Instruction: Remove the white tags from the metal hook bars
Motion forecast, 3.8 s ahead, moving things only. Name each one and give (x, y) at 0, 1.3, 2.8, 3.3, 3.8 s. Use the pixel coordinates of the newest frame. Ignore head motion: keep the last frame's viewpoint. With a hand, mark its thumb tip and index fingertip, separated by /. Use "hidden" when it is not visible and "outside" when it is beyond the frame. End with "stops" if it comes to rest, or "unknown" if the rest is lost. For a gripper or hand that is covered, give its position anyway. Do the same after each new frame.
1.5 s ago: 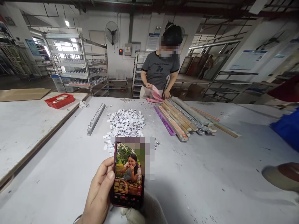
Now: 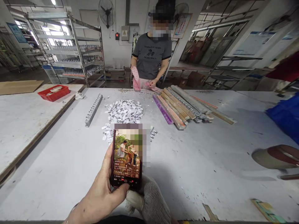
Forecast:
smartphone in dark red case: (127, 158) (125, 164) (121, 170) stops
left hand: (128, 179)/(110, 143) (120, 148)/(114, 141) (115, 144)/(112, 139) (103, 145)/(109, 135) (100, 146)/(106, 135)
right hand: (125, 195)/(122, 180) (121, 195)/(123, 194) (124, 206)/(121, 197) unknown

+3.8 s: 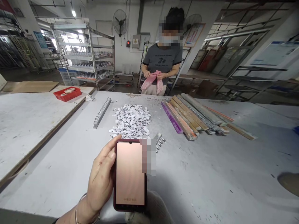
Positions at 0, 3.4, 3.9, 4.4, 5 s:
smartphone in dark red case: (130, 175) (97, 162) stops
grey metal hook bar: (157, 143) (157, 143) (157, 143) (157, 143) (147, 159)
left hand: (112, 148)/(117, 138) (123, 164)/(116, 159) (110, 157)/(111, 154) (114, 148)/(116, 149) (129, 189)/(124, 197)

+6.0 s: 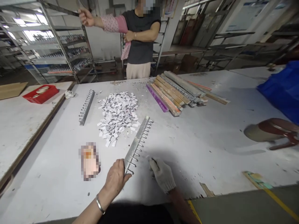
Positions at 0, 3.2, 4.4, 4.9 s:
smartphone in dark red case: (89, 161) (94, 163) (104, 170) (105, 170)
grey metal hook bar: (136, 145) (72, 118) stops
small white tag: (149, 159) (104, 157) hidden hidden
left hand: (128, 174)/(124, 161) (87, 157)/(95, 160) (84, 168)/(98, 156) (86, 167)/(100, 156)
right hand: (149, 165)/(152, 173) (107, 155)/(106, 158) (114, 207)/(104, 186) (115, 203)/(105, 189)

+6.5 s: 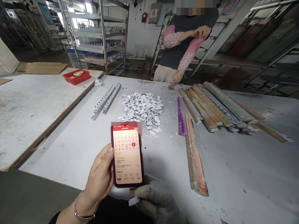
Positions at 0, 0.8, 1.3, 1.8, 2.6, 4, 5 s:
smartphone in dark red case: (128, 156) (132, 159) (132, 161) stops
small white tag: (134, 202) (138, 209) (137, 214) (136, 215) (136, 216) stops
left hand: (115, 145)/(123, 143) (117, 147)/(126, 144) (116, 148)/(126, 148) (116, 149)/(126, 149) (117, 148)/(125, 147) (116, 149)/(124, 148) (118, 148)/(126, 145)
right hand: (134, 207)/(127, 202) (139, 213)/(136, 212) (136, 217)/(129, 208) outside/(133, 223) (133, 220)/(136, 221) outside/(138, 223) outside/(132, 221)

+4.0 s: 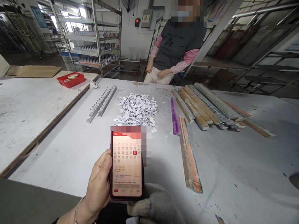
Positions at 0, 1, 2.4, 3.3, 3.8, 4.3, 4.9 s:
right hand: outside outside outside outside outside outside/(125, 223) outside

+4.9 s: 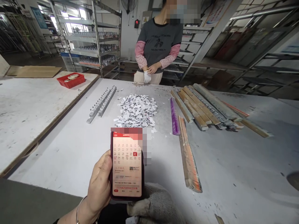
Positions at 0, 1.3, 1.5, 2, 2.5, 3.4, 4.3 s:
left hand: (111, 151)/(120, 151) (102, 154)/(123, 145) (102, 153)/(125, 145) (99, 154)/(124, 144) (125, 167)/(126, 147) (125, 158)/(124, 147) (125, 157)/(123, 148)
right hand: outside (134, 223)/(123, 218) outside/(124, 217) outside/(123, 219) outside/(123, 218) outside outside

